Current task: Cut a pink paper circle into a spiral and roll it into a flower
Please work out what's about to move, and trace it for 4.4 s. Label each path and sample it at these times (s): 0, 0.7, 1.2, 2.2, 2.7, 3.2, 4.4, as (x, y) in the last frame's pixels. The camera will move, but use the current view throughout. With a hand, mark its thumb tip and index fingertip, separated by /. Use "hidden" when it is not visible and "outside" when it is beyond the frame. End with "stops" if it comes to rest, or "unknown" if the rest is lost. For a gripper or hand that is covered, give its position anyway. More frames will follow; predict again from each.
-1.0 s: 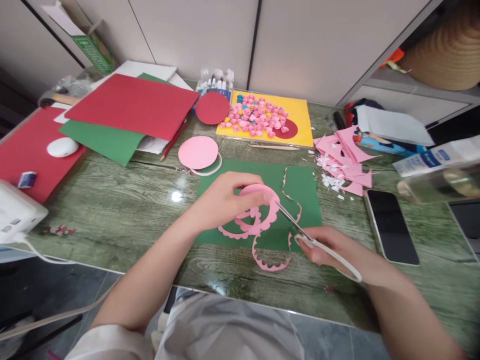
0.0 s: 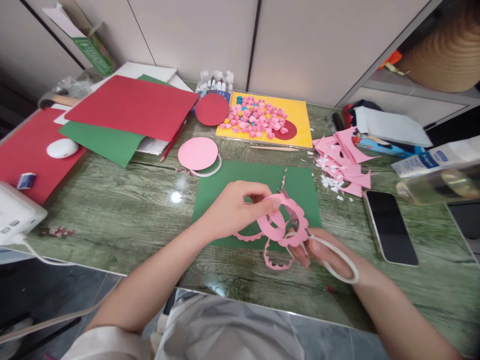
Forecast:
pink scalloped paper spiral: (282, 219) (280, 216) (270, 211) (253, 207) (252, 212) (249, 216) (273, 218)
white-handled scissors: (312, 240) (310, 239) (307, 237) (305, 241) (304, 245) (306, 248) (309, 241)
left hand: (281, 202)/(273, 218) (278, 199)/(270, 215) (274, 193)/(263, 208) (267, 193)/(259, 206) (267, 200)/(261, 212) (266, 207)/(259, 218) (277, 200)/(268, 214)
right hand: (312, 242)/(311, 262) (309, 242)/(310, 259) (308, 244)/(311, 258) (305, 258)/(313, 261) (308, 261)/(313, 263) (308, 266)/(317, 269) (314, 247)/(305, 263)

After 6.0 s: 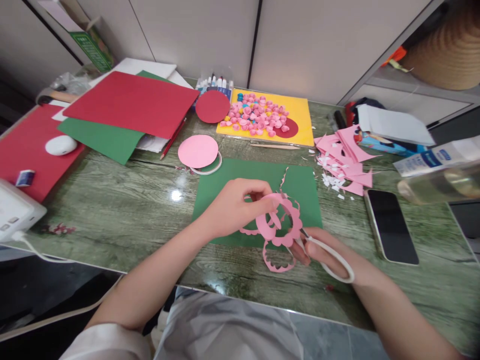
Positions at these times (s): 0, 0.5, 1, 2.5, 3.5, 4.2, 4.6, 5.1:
pink scalloped paper spiral: (279, 219) (275, 216) (275, 213) (258, 209) (256, 204) (279, 214) (281, 215) (277, 211)
left hand: (280, 201)/(271, 217) (276, 198)/(269, 211) (273, 195)/(268, 208) (267, 197)/(266, 207) (270, 188)/(263, 198) (282, 199)/(272, 210) (284, 198)/(270, 210) (282, 194)/(272, 206)
right hand: (308, 245)/(308, 259) (305, 244)/(308, 256) (306, 245)/(308, 255) (306, 251)/(315, 255) (304, 252)/(319, 256) (320, 243)/(312, 263) (314, 242)/(311, 261) (307, 240)/(311, 257)

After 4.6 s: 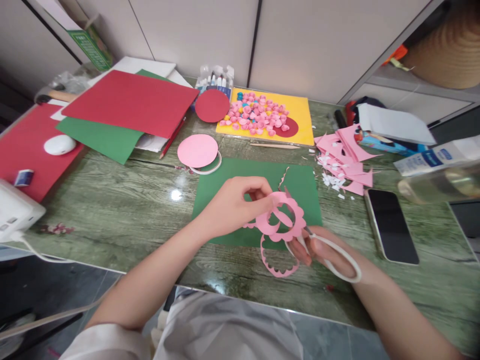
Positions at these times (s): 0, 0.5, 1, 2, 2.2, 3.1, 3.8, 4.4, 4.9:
pink scalloped paper spiral: (281, 215) (277, 211) (270, 207) (258, 203) (255, 204) (253, 211) (250, 220) (258, 205) (270, 205)
white-handled scissors: (313, 237) (310, 236) (308, 234) (306, 237) (307, 238) (309, 243) (306, 250) (311, 237) (312, 238)
left hand: (284, 198)/(270, 210) (282, 194)/(272, 206) (277, 191)/(270, 200) (268, 188)/(266, 195) (268, 191)/(266, 197) (264, 203)/(264, 211) (260, 218)/(263, 226) (265, 195)/(259, 205) (277, 194)/(265, 205)
right hand: (314, 243)/(311, 261) (307, 240)/(311, 257) (306, 241)/(312, 256) (305, 251)/(314, 255) (304, 254)/(317, 256) (302, 261)/(320, 260) (301, 270)/(323, 267) (302, 250)/(321, 254) (316, 245)/(315, 259)

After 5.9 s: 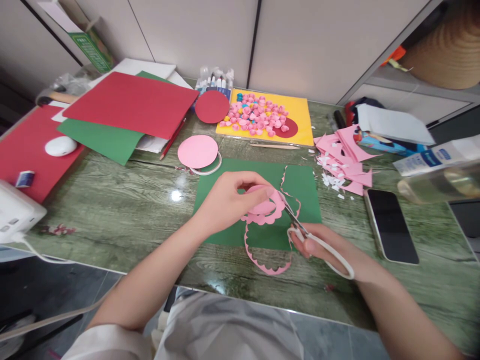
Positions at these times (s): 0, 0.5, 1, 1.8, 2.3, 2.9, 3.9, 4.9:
pink scalloped paper spiral: (264, 204) (261, 204) (259, 207) (256, 214) (264, 205) (266, 200) (267, 205) (269, 204)
white-handled scissors: (308, 236) (304, 240) (305, 243) (302, 247) (309, 240) (311, 236) (309, 238) (313, 237)
left hand: (275, 192)/(272, 197) (274, 190)/(268, 208) (272, 197)/(263, 214) (268, 204)/(264, 218) (275, 191)/(277, 200) (262, 198)/(275, 188) (258, 198)/(265, 201) (259, 197)/(256, 204)
right hand: (305, 242)/(310, 253) (301, 247)/(309, 254) (297, 254)/(313, 258) (294, 263)/(312, 261) (309, 250)/(316, 257) (310, 245)/(314, 253) stops

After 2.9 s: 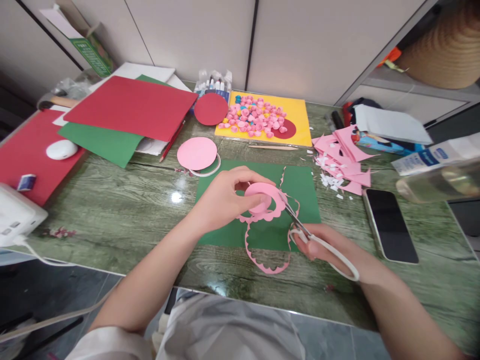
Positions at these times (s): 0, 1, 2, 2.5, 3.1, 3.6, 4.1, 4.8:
pink scalloped paper spiral: (264, 201) (265, 205) (267, 205) (270, 205) (270, 204) (270, 202) (275, 208) (276, 209)
left hand: (261, 198)/(273, 189) (256, 199)/(263, 201) (257, 198)/(254, 205) (268, 199)/(256, 208) (254, 198)/(273, 199) (258, 196)/(276, 198) (267, 204)/(271, 202) (275, 193)/(273, 211)

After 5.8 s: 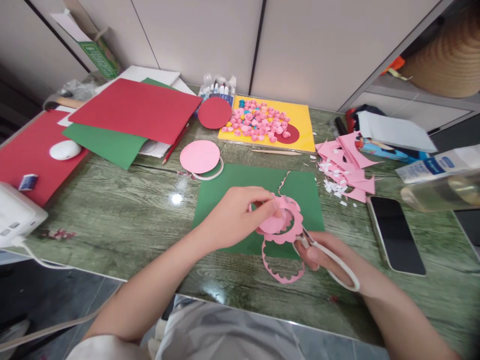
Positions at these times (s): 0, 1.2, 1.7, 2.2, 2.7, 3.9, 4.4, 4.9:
pink scalloped paper spiral: (279, 218) (269, 208) (267, 210) (267, 208) (266, 204) (276, 212) stops
left hand: (277, 203)/(273, 221) (274, 192)/(256, 208) (273, 196)/(251, 208) (270, 193)/(252, 206) (270, 188)/(257, 205) (280, 197)/(269, 213) (280, 199)/(264, 215) (280, 200)/(261, 214)
right hand: (307, 250)/(315, 264) (306, 254)/(318, 263) (316, 259)/(318, 266) (318, 258)/(320, 268) (324, 260)/(325, 269) (322, 252)/(327, 269) (318, 251)/(325, 269) (318, 250)/(324, 269)

